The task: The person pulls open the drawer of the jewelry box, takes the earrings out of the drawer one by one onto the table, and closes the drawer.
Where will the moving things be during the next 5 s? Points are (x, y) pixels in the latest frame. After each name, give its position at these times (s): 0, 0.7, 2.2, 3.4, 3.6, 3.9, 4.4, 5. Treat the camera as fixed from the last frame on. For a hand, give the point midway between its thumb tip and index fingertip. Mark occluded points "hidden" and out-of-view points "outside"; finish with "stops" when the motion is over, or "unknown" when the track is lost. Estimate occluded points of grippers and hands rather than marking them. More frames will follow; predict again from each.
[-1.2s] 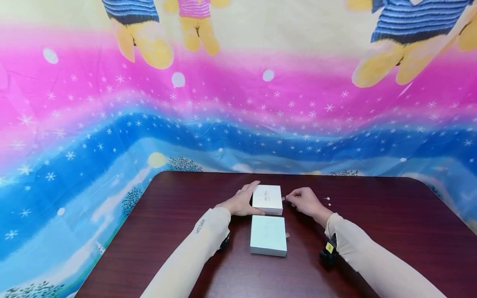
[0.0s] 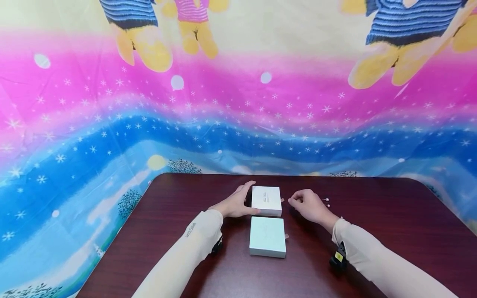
left hand: (260, 195) (257, 194) (255, 208) (258, 216) (258, 217) (259, 219) stops
right hand: (292, 202) (293, 205) (292, 218) (292, 226) (292, 229) (293, 234) (291, 235) (290, 239)

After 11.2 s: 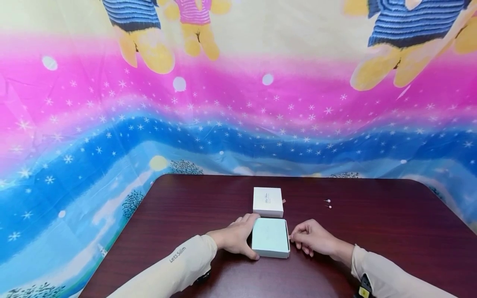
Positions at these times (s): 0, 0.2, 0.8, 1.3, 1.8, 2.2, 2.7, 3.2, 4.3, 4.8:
right hand: (293, 242) (294, 242) (295, 241) (296, 242) (298, 242) (299, 242) (300, 242) (302, 242) (307, 242) (309, 242)

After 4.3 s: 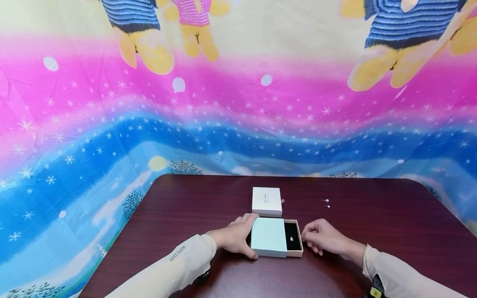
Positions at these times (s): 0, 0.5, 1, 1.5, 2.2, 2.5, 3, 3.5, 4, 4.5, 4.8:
right hand: (306, 241) (307, 241) (309, 241) (310, 241) (311, 241) (312, 241) (314, 241) (315, 241) (316, 241) (320, 242) (321, 242)

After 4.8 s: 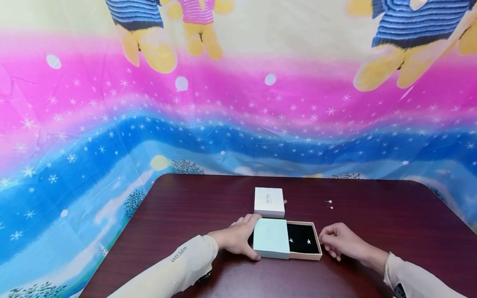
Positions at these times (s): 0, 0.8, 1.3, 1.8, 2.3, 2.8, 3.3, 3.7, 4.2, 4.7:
right hand: (324, 244) (326, 243) (328, 243) (327, 243) (328, 240) (329, 233) (330, 224) (328, 222) (324, 224) (321, 227)

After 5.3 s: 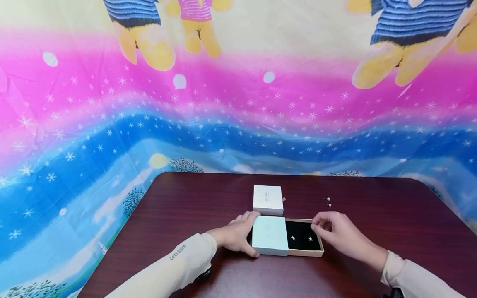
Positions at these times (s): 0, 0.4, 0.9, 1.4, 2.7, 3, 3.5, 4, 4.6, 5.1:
right hand: (315, 229) (310, 233) (303, 236) (299, 239) stops

